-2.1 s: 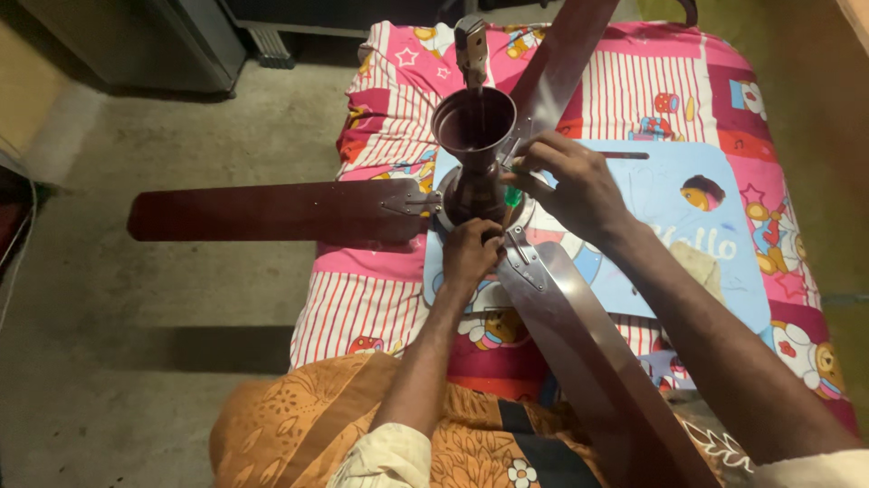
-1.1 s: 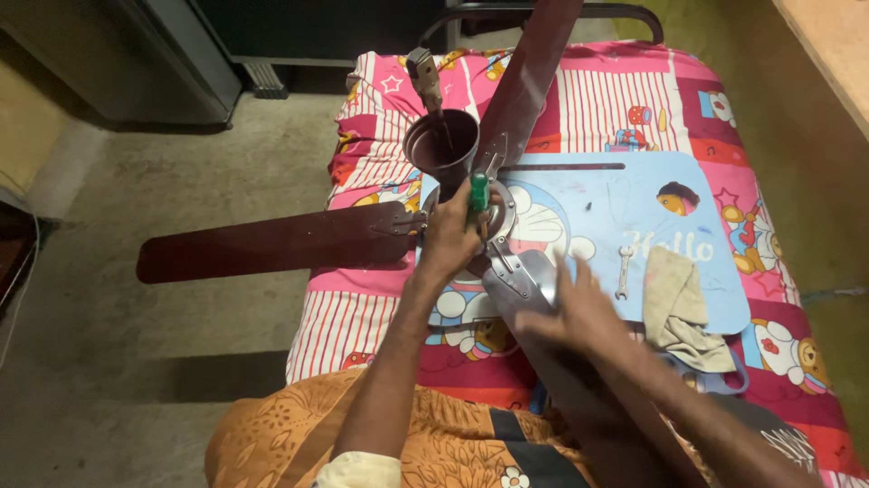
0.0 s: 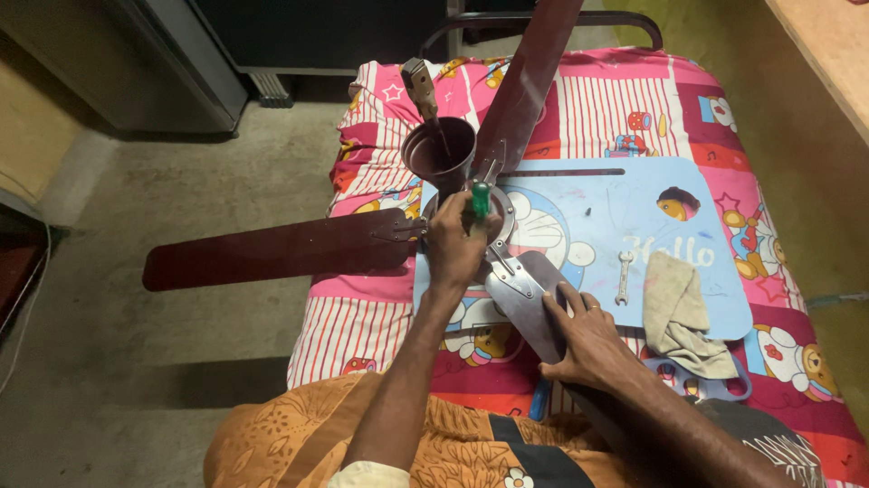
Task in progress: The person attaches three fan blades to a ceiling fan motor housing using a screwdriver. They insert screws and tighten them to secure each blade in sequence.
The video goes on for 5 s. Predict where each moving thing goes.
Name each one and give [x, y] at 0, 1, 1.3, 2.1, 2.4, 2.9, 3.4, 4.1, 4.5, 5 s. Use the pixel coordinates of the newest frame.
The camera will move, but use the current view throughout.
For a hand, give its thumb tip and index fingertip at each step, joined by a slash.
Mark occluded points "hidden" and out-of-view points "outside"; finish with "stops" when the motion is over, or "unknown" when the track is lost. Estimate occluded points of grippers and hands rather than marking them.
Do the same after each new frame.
green-handled screwdriver: [481, 214] [471, 213] [472, 212] [484, 205] [479, 216] [477, 218] [433, 208] [439, 209] [441, 209] [451, 212]
small dark screw: [588, 213] [588, 213] [588, 213] [550, 237] hidden hidden hidden hidden hidden hidden
left hand: [496, 215]/[486, 201] [488, 204]/[476, 177] [478, 204]/[476, 174] [495, 189]/[492, 173] [474, 202]/[485, 183] [479, 203]/[476, 193] [461, 180]/[407, 168] [464, 181]/[442, 182] [471, 184]/[444, 183] [483, 192]/[461, 193]
right hand: [546, 373]/[548, 292] [541, 345]/[554, 280] [581, 244]/[593, 212] [541, 238]/[539, 233] [539, 246]/[545, 248] [541, 236]/[544, 234] [525, 254]/[528, 258] [524, 261]/[530, 264] [526, 255]/[528, 252] [497, 247]/[495, 238]

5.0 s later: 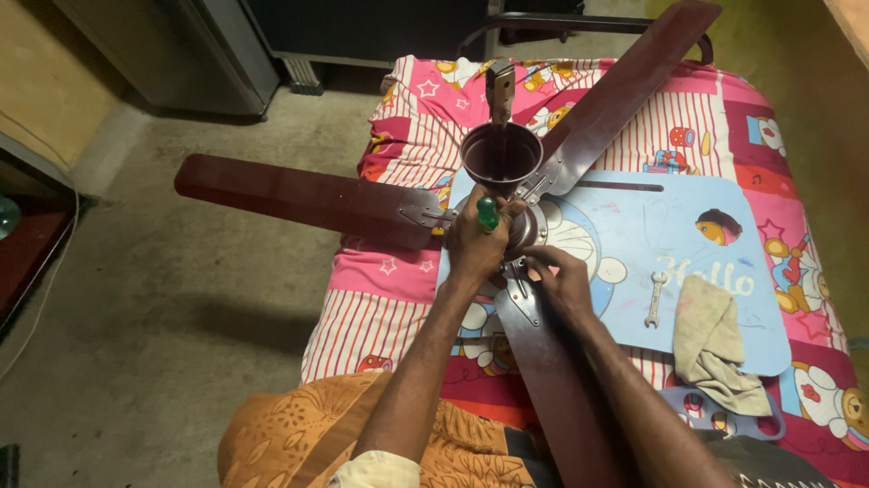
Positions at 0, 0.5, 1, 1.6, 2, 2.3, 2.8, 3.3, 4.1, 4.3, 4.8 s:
green-handled screwdriver: [489, 221] [491, 220] [490, 220] [494, 220] [504, 229] [509, 231] [501, 248] [516, 238] [534, 228] stops
left hand: [526, 204]/[500, 202] [526, 204]/[502, 200] [526, 204]/[501, 202] [531, 210]/[504, 210] [539, 231]/[537, 237] [533, 239]/[532, 241] [521, 287]/[500, 257] [511, 285]/[500, 264] [519, 262]/[530, 250] stops
right hand: [529, 260]/[527, 250] [523, 268]/[519, 259] [513, 266]/[524, 258] [513, 267]/[515, 255] [555, 226]/[548, 218] [519, 233]/[502, 204] [503, 248]/[488, 227] [518, 212]/[523, 197] [538, 210]/[524, 190] [534, 211]/[522, 195] [543, 201]/[522, 189]

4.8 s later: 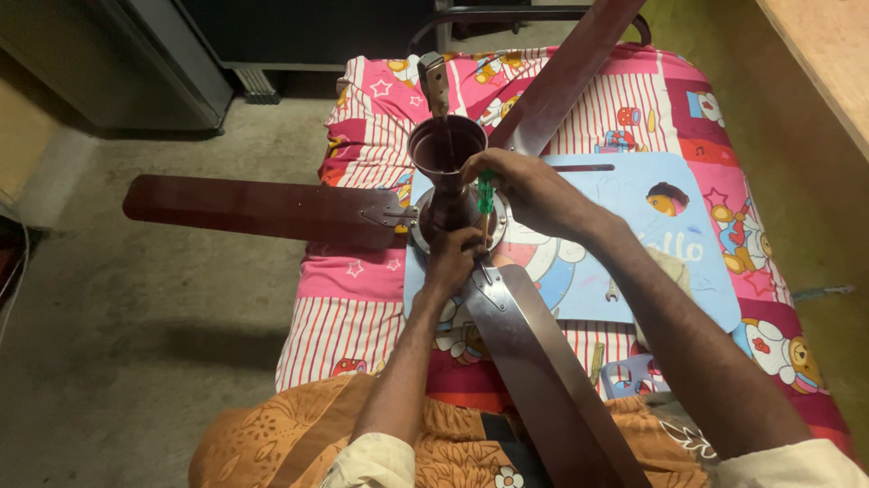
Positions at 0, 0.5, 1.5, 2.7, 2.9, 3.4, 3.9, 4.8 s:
green-handled screwdriver: [485, 206] [485, 206] [502, 200] [482, 217] [484, 216] [491, 210] [493, 216] [498, 215]
left hand: [483, 246]/[488, 239] [481, 245]/[486, 237] [481, 245]/[485, 236] [486, 208]/[479, 189] [484, 204]/[489, 186] [498, 215]/[490, 188] [496, 225]/[495, 195] [492, 220]/[501, 181]
right hand: [488, 182]/[467, 173] [489, 179]/[469, 165] [507, 186]/[516, 161] [478, 192]/[490, 179] [480, 194]/[493, 182] [491, 196]/[497, 183] [490, 200]/[503, 186] [496, 198]/[508, 182]

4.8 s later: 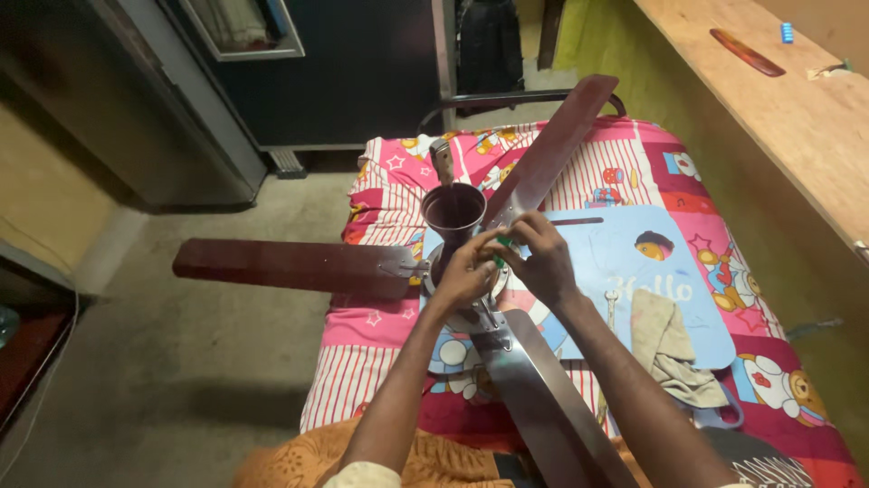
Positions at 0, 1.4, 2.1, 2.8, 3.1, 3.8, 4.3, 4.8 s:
green-handled screwdriver: [498, 259] [491, 252] [490, 255] [477, 254] [479, 251] [527, 274] [611, 336] [585, 350]
left hand: [495, 265]/[501, 231] [495, 264]/[494, 248] [493, 293]/[496, 285] [482, 293]/[486, 293] [487, 293]/[490, 289] [492, 303]/[489, 288] [512, 370]/[497, 364] [529, 370]/[535, 370]
right hand: [495, 244]/[504, 230] [494, 250]/[489, 228] [496, 263]/[478, 230] [475, 259]/[469, 228] [480, 258]/[466, 224] [528, 270]/[543, 254] [625, 360]/[643, 345] outside/[620, 447]

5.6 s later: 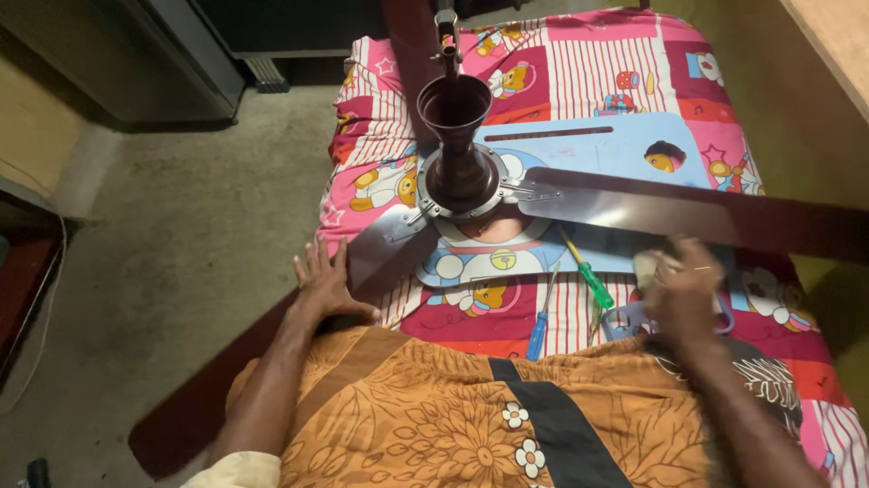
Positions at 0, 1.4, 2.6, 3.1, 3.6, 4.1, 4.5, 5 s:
maroon three-blade ceiling fan: [462, 180] [456, 168] [358, 187] [362, 192] stops
small silver wrench: [607, 220] [607, 220] [607, 220] [607, 220] [604, 241] [465, 282] [404, 277] [397, 276]
blue-handled screwdriver: [540, 324] [540, 324] [540, 324] [540, 324] [528, 303] [402, 292] [383, 297] [400, 309]
left hand: [374, 315]/[343, 229] [415, 88]/[379, 52] [224, 43]/[267, 59] [395, 201]/[382, 175] [537, 297]/[522, 297] [411, 282]/[409, 276] [402, 287]/[384, 285] [395, 290]/[394, 277]
right hand: [657, 283]/[652, 256] [659, 204]/[646, 217] [573, 193]/[571, 211] [581, 238]/[601, 231] [600, 253]/[616, 259] [482, 268]/[484, 272] [410, 279]/[416, 276] [457, 280]/[450, 265]

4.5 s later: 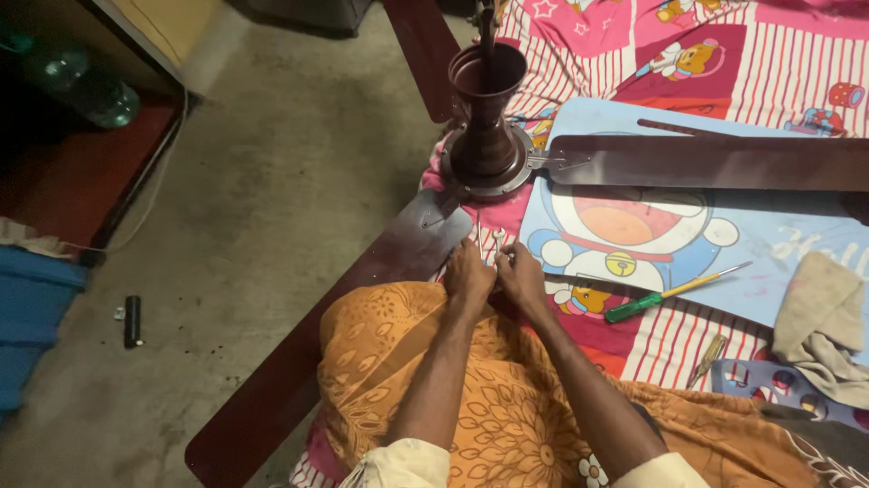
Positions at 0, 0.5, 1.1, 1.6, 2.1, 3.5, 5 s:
green-handled screwdriver: [659, 297] [659, 297] [581, 345] [501, 307] [475, 244] [492, 245] [538, 238]
blue-handled screwdriver: [470, 264] [488, 284] [475, 267] stops
light blue Doraemon lap table: [706, 224] [706, 224] [706, 224] [706, 224] [706, 224] [706, 224] [812, 136]
beige cloth rag: [823, 325] [823, 325] [823, 325] [823, 325] [823, 325] [823, 325] outside
blue plastic holder with holes: [785, 392] [785, 392] [785, 392] [785, 392] [656, 322] [586, 82] [586, 82]
small brass-coloured tool: [707, 359] [707, 359] [707, 359] [656, 323] [595, 280] [516, 212] [549, 208]
left hand: [493, 260]/[474, 252] [487, 264]/[489, 249] [554, 291]/[547, 309] [507, 308]/[502, 321] [491, 249]/[478, 245] [509, 265]/[499, 249] [624, 110]/[607, 102]
right hand: [503, 255]/[509, 253] [555, 274]/[552, 255] [590, 361]/[577, 335] [692, 355]/[705, 338] [582, 302]/[579, 275] [520, 207]/[523, 189] outside

